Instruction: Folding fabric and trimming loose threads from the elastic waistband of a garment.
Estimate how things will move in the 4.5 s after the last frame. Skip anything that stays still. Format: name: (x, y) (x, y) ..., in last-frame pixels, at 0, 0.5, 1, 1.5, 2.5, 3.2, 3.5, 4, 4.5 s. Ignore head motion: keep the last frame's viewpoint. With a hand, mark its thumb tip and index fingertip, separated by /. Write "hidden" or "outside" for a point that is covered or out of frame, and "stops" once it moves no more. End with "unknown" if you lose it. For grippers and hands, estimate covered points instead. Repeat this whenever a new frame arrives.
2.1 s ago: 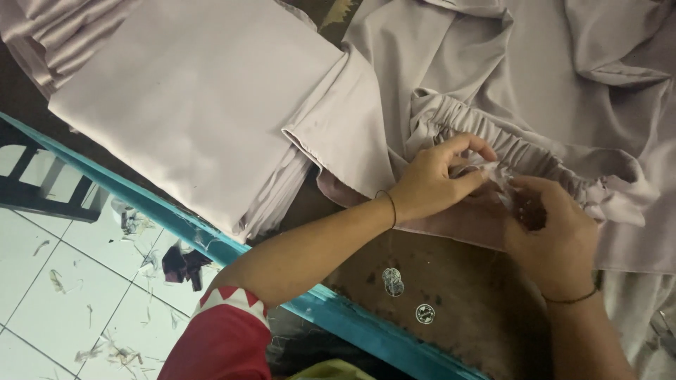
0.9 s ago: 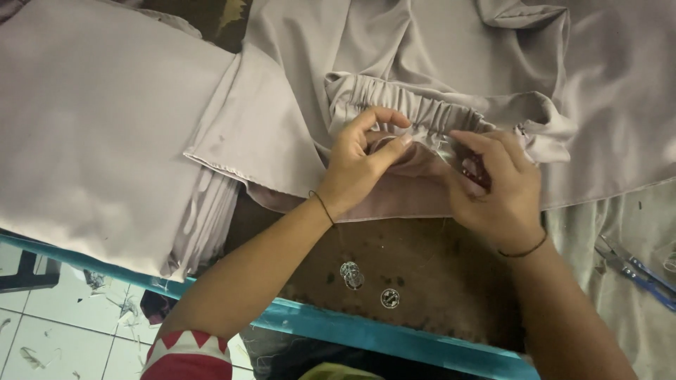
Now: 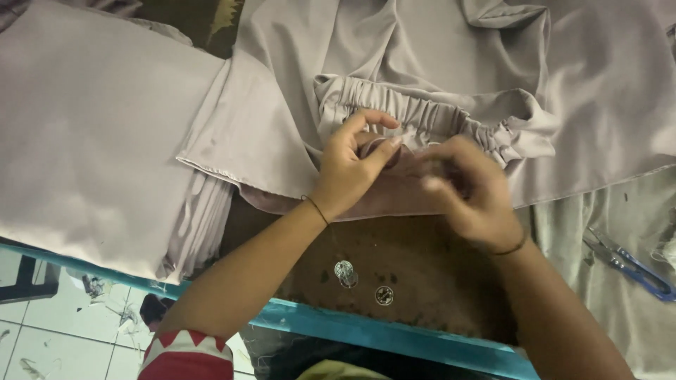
small metal thread snips: (451, 174) (444, 158) (434, 162) (433, 163) (433, 161) (441, 164) (454, 160) (429, 193) (440, 195)
left hand: (397, 142)/(397, 128) (398, 139)/(393, 130) (400, 144)/(401, 135) (402, 146)/(402, 136) (397, 143)/(400, 132) (398, 144)/(402, 136) (397, 143)/(401, 133) (403, 142)/(410, 130) (403, 142)/(412, 127)
right hand: (423, 177)/(418, 157) (439, 161)/(445, 150) (434, 162)/(437, 154) (428, 164)/(433, 156) (437, 162)/(436, 154) (442, 157)/(438, 155) (440, 161)/(452, 145) (435, 184)/(418, 168) (434, 187)/(427, 172)

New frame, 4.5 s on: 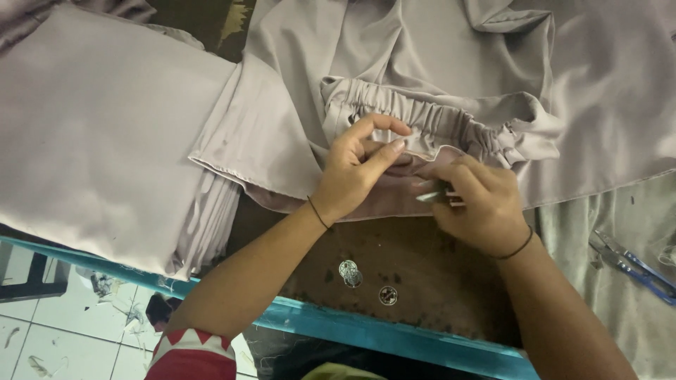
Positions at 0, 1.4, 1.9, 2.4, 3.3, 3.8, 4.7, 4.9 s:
mauve satin garment with elastic waistband: (446, 95) (449, 76) stops
small metal thread snips: (441, 193) (464, 155) (459, 156) (461, 152) (457, 151) (457, 142) (430, 136) (427, 135)
left hand: (405, 141)/(413, 126) (348, 77)/(346, 82) (380, 142)/(372, 102) (398, 157)/(383, 150) (403, 114)/(399, 106) (398, 114)/(403, 90) (397, 112)/(404, 94) (399, 115)/(409, 97)
right hand: (435, 186)/(428, 171) (445, 149)/(449, 138) (442, 153)/(446, 139) (447, 155)/(451, 140) (441, 155)/(450, 138) (433, 143)/(447, 117) (427, 142)/(431, 128) (427, 141)/(428, 128)

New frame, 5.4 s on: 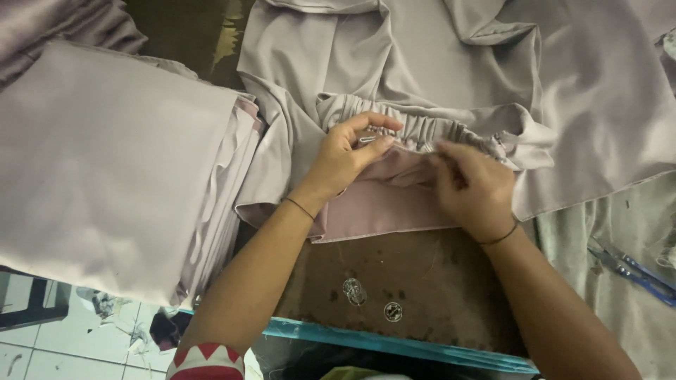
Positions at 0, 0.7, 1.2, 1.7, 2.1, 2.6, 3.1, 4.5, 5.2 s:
small metal thread snips: (452, 171) (481, 169) (414, 200) (469, 191) (414, 189) (458, 189) (462, 175) (471, 156) (478, 155)
left hand: (392, 139)/(401, 123) (395, 140)/(402, 120) (397, 153)/(403, 132) (395, 148)/(400, 123) (396, 149)/(404, 126) (392, 142)/(405, 126) (399, 159)/(405, 129) (273, 150)/(293, 126) (300, 117)/(295, 105)
right hand: (438, 155)/(441, 142) (451, 147)/(449, 145) (393, 185)/(402, 171) (431, 181)/(423, 180) (409, 188)/(407, 166) (424, 183)/(432, 175) (435, 167)/(436, 162) (442, 146)/(446, 150) (452, 145)/(455, 145)

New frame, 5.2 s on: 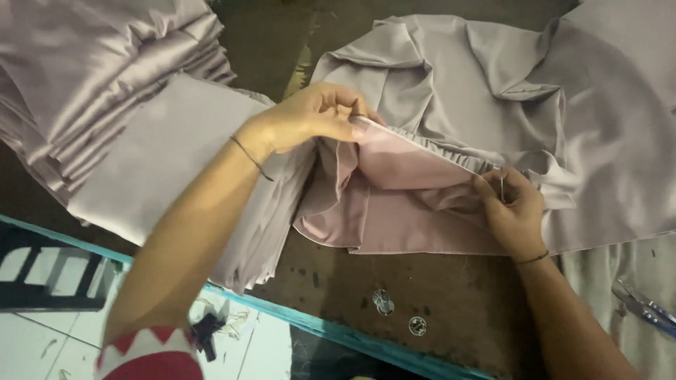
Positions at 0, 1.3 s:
mauve satin garment with elastic waistband: (475, 142) (456, 127)
small metal thread snips: (505, 190) (407, 156)
right hand: (481, 179)/(484, 180) (400, 155)/(407, 129)

